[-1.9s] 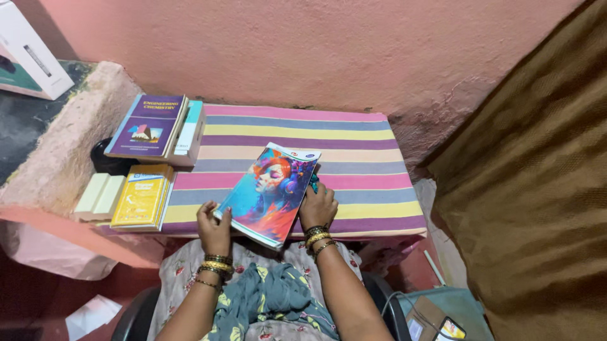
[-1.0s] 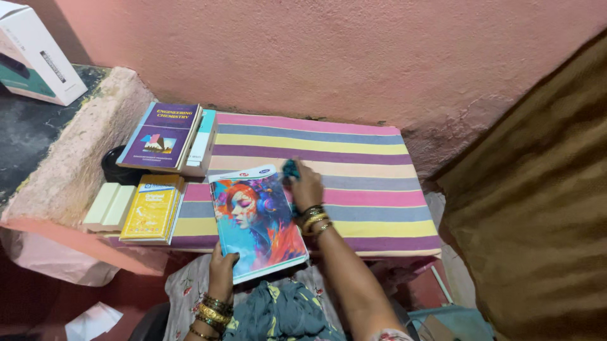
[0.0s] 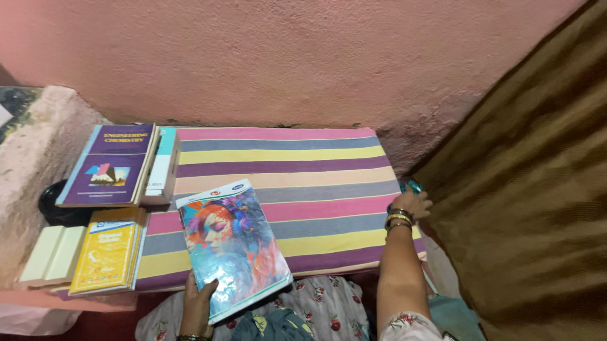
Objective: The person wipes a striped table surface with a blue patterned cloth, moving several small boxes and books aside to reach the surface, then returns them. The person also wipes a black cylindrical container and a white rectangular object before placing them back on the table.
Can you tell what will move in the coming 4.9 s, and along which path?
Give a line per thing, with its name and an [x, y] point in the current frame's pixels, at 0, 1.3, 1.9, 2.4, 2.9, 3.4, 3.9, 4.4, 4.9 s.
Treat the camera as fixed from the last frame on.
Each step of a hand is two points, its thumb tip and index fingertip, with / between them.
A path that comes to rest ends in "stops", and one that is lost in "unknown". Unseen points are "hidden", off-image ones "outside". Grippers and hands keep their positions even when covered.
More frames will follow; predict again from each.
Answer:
notebook with colorful portrait cover: [233, 248] [232, 247] [236, 238] [236, 238] [170, 202] [115, 200] [216, 197] [169, 144] [92, 161]
blue patterned cloth: [410, 189] [363, 148] [418, 214] [378, 226] [300, 211] [280, 200] [263, 213] [295, 208] [293, 207]
left hand: [217, 282]/[207, 262] [215, 279]/[204, 262] [222, 272]/[210, 255] [222, 270]/[211, 253] [169, 282]/[156, 259] [141, 296]/[119, 270] [172, 280]/[160, 253] [134, 188]/[126, 169] [47, 180]/[45, 171]
right hand: [405, 192]/[407, 186] [359, 147]/[372, 153] [411, 218]/[415, 216] [367, 234]/[368, 226] [308, 224]/[304, 203] [264, 214]/[262, 209] [262, 233]/[259, 227] [299, 221]/[291, 206] [296, 221]/[289, 209]

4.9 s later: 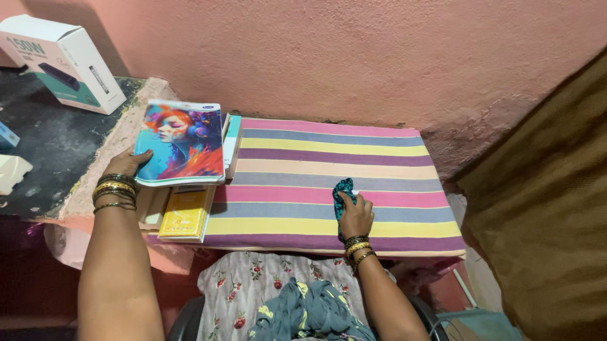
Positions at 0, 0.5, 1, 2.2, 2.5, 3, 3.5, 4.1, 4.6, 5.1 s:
notebook with colorful portrait cover: [181, 142] [185, 143] [196, 141] stops
blue patterned cloth: [343, 192] [343, 192] [343, 192] [270, 157] [230, 207] [330, 188] [455, 231] [286, 189] [277, 157] [301, 134]
left hand: [152, 153]/[150, 146] [156, 158]/[138, 138] [179, 150]/[164, 129] [336, 267]/[332, 259] [333, 267]/[330, 260] [332, 266]/[329, 262] [337, 265]/[334, 261] [328, 267]/[327, 261] [328, 266]/[325, 262] [333, 258]/[332, 255]
right hand: [346, 205]/[340, 193] [346, 205]/[340, 193] [339, 206]/[344, 189] [266, 170]/[261, 165] [231, 220]/[223, 215] [331, 202]/[326, 196] [446, 225]/[447, 225] [289, 208]/[277, 198] [279, 170]/[269, 164] [305, 141]/[297, 135]

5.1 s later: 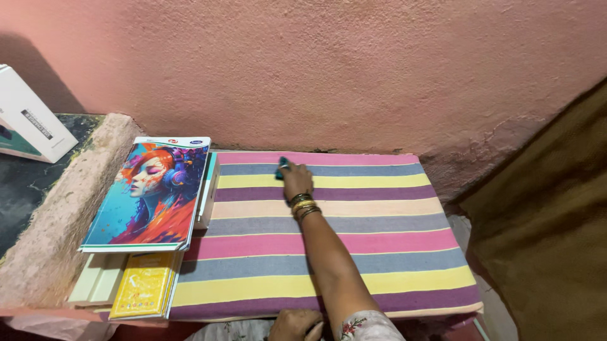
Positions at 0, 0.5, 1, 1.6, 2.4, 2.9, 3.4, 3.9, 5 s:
blue patterned cloth: [284, 168] [384, 167] [371, 159] [435, 197] [460, 272] [350, 248] [282, 224] [208, 266] [320, 225]
right hand: [288, 176]/[280, 170] [382, 168]/[384, 166] [372, 169]/[367, 159] [430, 198]/[432, 198] [450, 275]/[458, 268] [346, 264]/[337, 249] [280, 241]/[273, 223] [206, 282]/[197, 273] [324, 238]/[313, 224]

